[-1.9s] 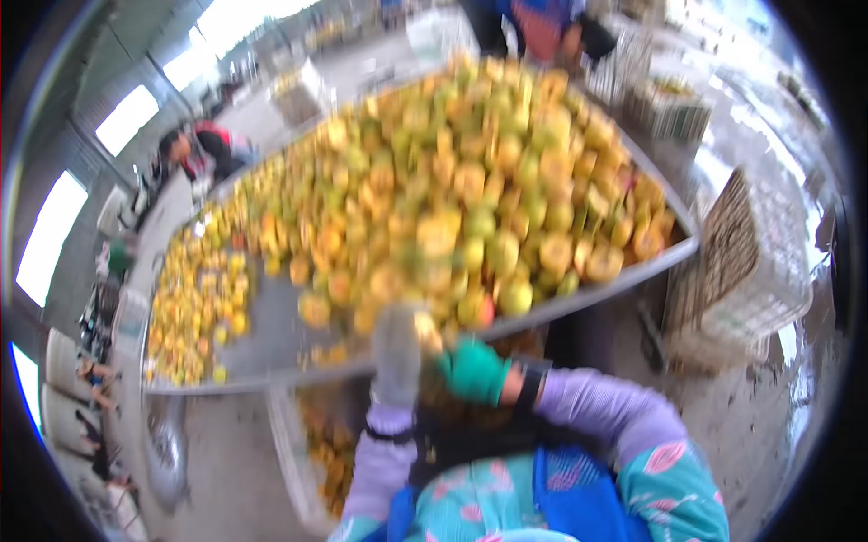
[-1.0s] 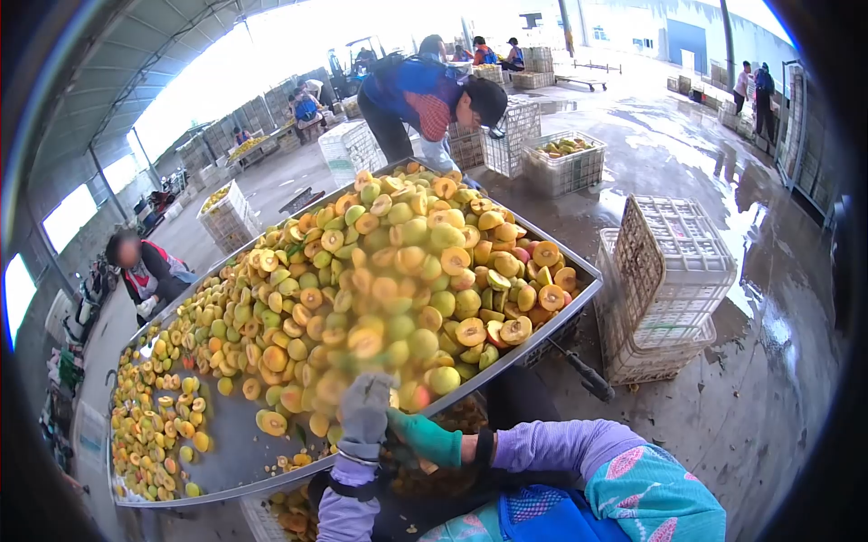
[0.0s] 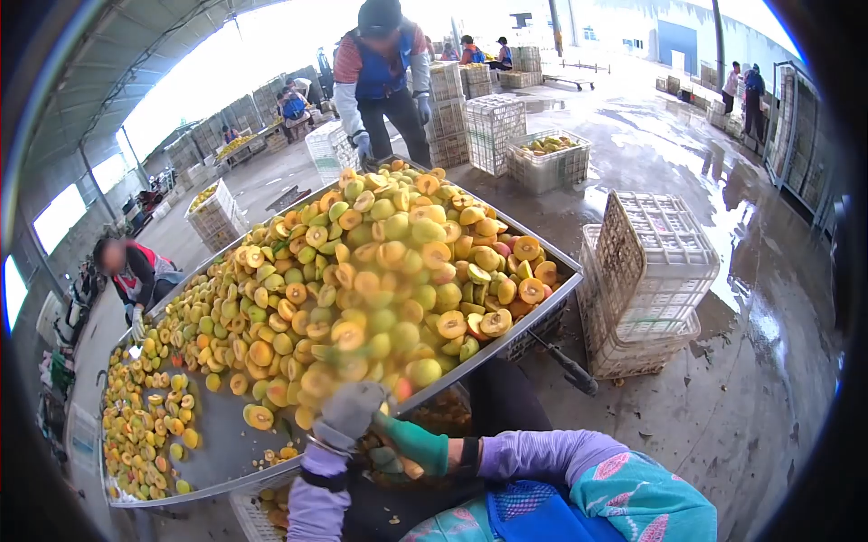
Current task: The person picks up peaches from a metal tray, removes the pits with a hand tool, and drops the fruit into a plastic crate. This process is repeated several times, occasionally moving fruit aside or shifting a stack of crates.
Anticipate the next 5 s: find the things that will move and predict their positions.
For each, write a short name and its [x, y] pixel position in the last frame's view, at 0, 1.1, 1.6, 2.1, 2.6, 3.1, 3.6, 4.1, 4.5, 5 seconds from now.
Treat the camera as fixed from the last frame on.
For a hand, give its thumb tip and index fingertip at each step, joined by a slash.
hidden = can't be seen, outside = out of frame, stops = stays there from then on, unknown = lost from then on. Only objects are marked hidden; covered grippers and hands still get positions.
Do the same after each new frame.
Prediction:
wooden-handled pitting tool: [399, 455] [390, 454] [357, 488] [373, 450] [325, 431] [338, 433] [364, 457] [366, 458] [354, 461] [367, 458]
peach half: [382, 408] [366, 407] [333, 460] hidden hidden hidden hidden hidden hidden hidden
peach half: [258, 417] [258, 417] [258, 417] [258, 417] [292, 427] [328, 426] [341, 427] [347, 419] [324, 438] [292, 489]
left hand: [375, 390]/[385, 395] [348, 394]/[361, 387] [322, 452]/[334, 449] [236, 457]/[227, 454] [295, 429]/[284, 415] [306, 414]/[322, 414] [324, 408]/[337, 407] [333, 400]/[346, 403] [299, 423]/[325, 423] [271, 472]/[276, 466]
right hand: [366, 410]/[370, 443] [358, 414]/[359, 435] [333, 467]/[345, 489] [353, 428]/[361, 448] [320, 438]/[331, 436] [333, 442]/[348, 439] [337, 443]/[348, 456] [338, 425]/[346, 449] [330, 443]/[338, 462] [346, 437]/[353, 462]

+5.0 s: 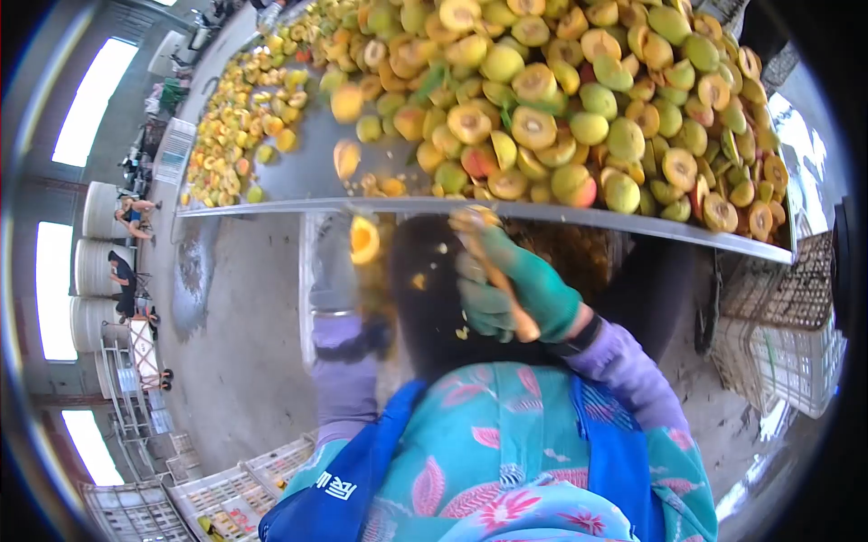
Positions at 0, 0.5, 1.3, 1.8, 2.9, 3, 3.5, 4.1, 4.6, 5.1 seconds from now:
wooden-handled pitting tool: [499, 278] [508, 232] [461, 218] [476, 244] [469, 254] [439, 225] [473, 233] [473, 225] [468, 228] [486, 278]
peach half: hidden hidden hidden hidden [320, 184] [371, 207] [410, 224] [454, 217] [461, 213] [476, 208]
left hand: [346, 212]/[358, 203] [336, 166]/[324, 164] [353, 133]/[346, 125] [310, 122]/[314, 117] [316, 187]/[318, 164] [363, 207]/[364, 180] [387, 218]/[424, 196] [436, 199]/[460, 192] [443, 186]/[456, 183] [464, 171]/[479, 178]
right hand: [488, 227]/[474, 271] [508, 189]/[493, 222] [451, 191]/[453, 215] [470, 208]/[464, 235] [446, 230]/[445, 237] [423, 196]/[423, 204] [466, 249]/[483, 236] [466, 237]/[482, 239] [459, 240]/[479, 245] [466, 224]/[462, 247]

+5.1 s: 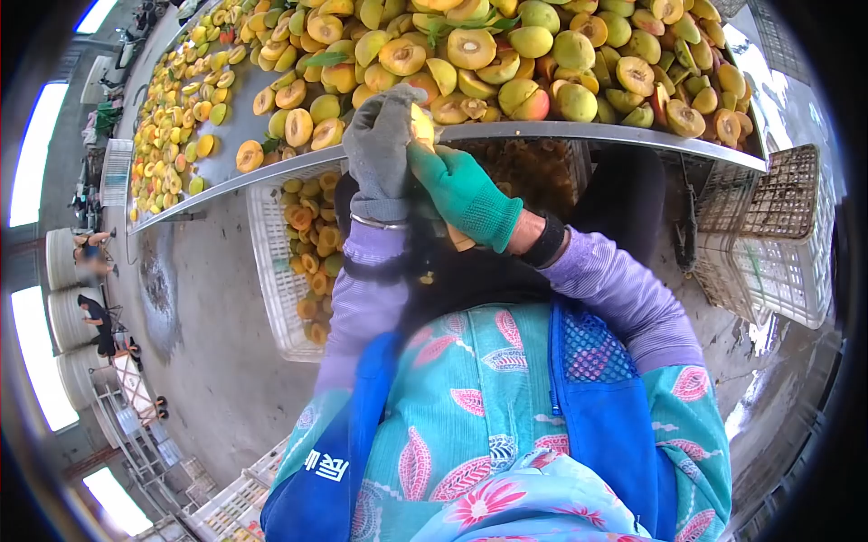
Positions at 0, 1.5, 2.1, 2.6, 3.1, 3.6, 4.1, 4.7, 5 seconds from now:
wooden-handled pitting tool: [445, 203] [459, 191] [458, 214] [460, 200] [477, 195] [416, 140] [436, 147] [466, 196] [460, 201]
peach half: [420, 129] [452, 131] [445, 144] [355, 166] hidden hidden hidden hidden hidden
peach half: [298, 127] [298, 127] [298, 127] [298, 127] [286, 122] [386, 143] [412, 141] [453, 136] [459, 132]
left hand: [401, 91]/[419, 97] [455, 91]/[463, 115] [473, 112]/[469, 135] [325, 150]/[354, 142] [292, 124]/[288, 114] [379, 133]/[389, 114] [399, 122]/[414, 108] [451, 121]/[453, 116] [446, 98]/[464, 104]
right hand: [412, 146]/[412, 175] [437, 132]/[425, 178] [433, 139]/[425, 183] [446, 157]/[443, 182] [462, 138]/[452, 173] [401, 150]/[413, 155] [429, 159]/[446, 165] [449, 143]/[438, 172] [437, 145]/[428, 177]

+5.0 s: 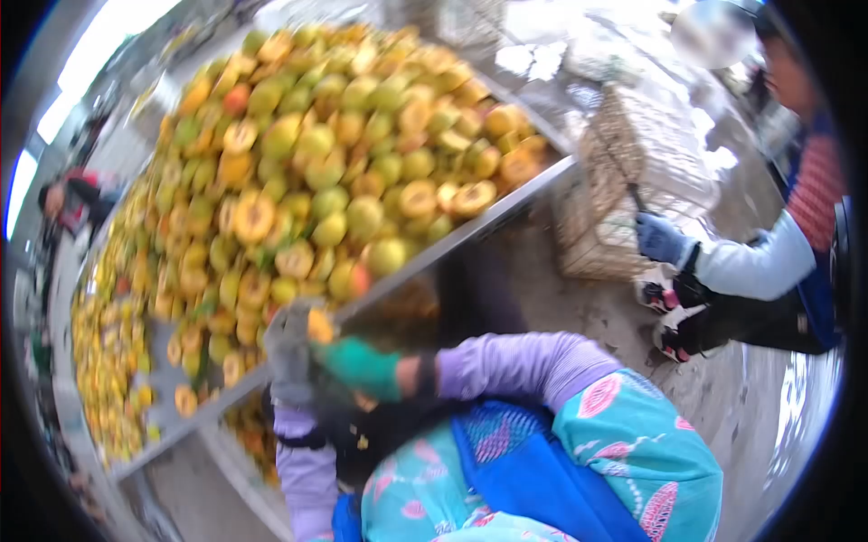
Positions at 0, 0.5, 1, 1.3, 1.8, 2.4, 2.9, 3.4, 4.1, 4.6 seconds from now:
wooden-handled pitting tool: [346, 377] [353, 370] [346, 362] [288, 345] [291, 333] [295, 339] [330, 369] [333, 345] [276, 345] [292, 343]
peach half: [320, 327] [254, 416] hidden hidden hidden hidden hidden hidden hidden hidden
peach half: [233, 369] [233, 369] [233, 369] [241, 351] [264, 348] [273, 337] [293, 324] [246, 367] hidden hidden
peach half: [225, 338] [225, 338] [225, 338] [225, 338] [225, 338] [225, 338] [225, 338] [225, 338] [257, 342] [284, 328]
left hand: [298, 307]/[313, 304] [251, 409]/[239, 398] [229, 339]/[218, 337] [246, 346]/[233, 338] [242, 338]/[264, 320] [272, 322]/[263, 316] [298, 299]/[301, 295] [234, 349]/[242, 338] [257, 334]/[244, 322] [248, 321]/[260, 313]
right hand: [308, 346]/[315, 371] [326, 342]/[338, 364] [316, 335]/[323, 355] [283, 353]/[296, 355] [286, 346]/[304, 338] [292, 350]/[303, 342] [292, 334]/[302, 358] [311, 313]/[322, 343] [276, 356]/[292, 351] [286, 352]/[299, 352]

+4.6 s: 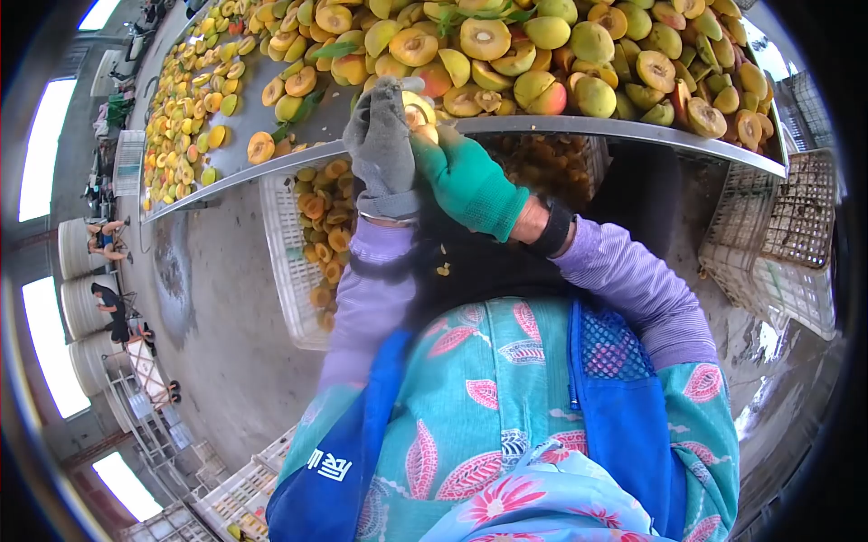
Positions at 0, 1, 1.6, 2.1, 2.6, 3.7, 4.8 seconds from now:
wooden-handled pitting tool: [426, 137] [514, 181] [396, 146] [461, 135] [465, 137] [489, 173] [500, 229]
peach half: [418, 115] [343, 184] hidden hidden hidden hidden hidden
peach half: [262, 146] [262, 146] [311, 122] [446, 116] [455, 127] [466, 102] [326, 191]
left hand: [382, 85]/[401, 83] [342, 149]/[347, 147] [311, 113]/[312, 104] [438, 110]/[431, 90] [459, 118]/[446, 93] [434, 76]/[450, 91] [362, 170]/[332, 150]
right hand: [414, 144]/[427, 152] [510, 130]/[504, 159] [386, 159]/[398, 161] [454, 139]/[456, 149] [462, 139]/[449, 165] [464, 104]/[455, 156] [485, 161]/[471, 231]

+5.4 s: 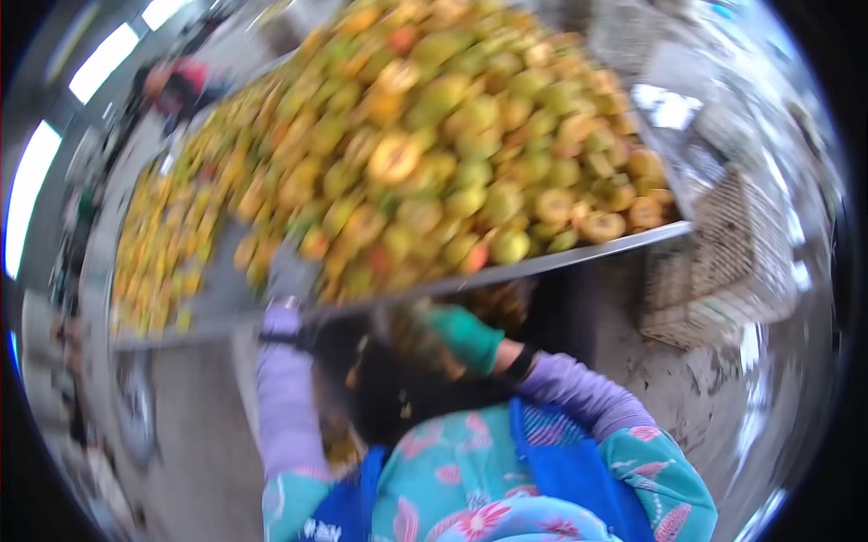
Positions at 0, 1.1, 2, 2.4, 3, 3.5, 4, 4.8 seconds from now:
wooden-handled pitting tool: [437, 341] [400, 300] [413, 359] [406, 361] [403, 278] [379, 286] [390, 302] [419, 353]
peach half: hidden [367, 288] [397, 290] [319, 327] hidden hidden hidden hidden
peach half: hidden hidden hidden hidden [322, 235] [371, 273] [383, 289] [403, 296]
left hand: [315, 249]/[304, 224] [369, 285]/[363, 264] [377, 265]/[391, 266] [307, 317]/[319, 305] [318, 238]/[320, 213] [370, 269]/[370, 253] [384, 283]/[377, 267] [401, 275]/[406, 268]
right hand: [419, 302]/[415, 325] [400, 311]/[411, 303] [390, 317]/[385, 342] [396, 326]/[399, 362] [396, 289]/[406, 296] [375, 300]/[394, 298] [382, 310]/[397, 313] [399, 309]/[395, 342]

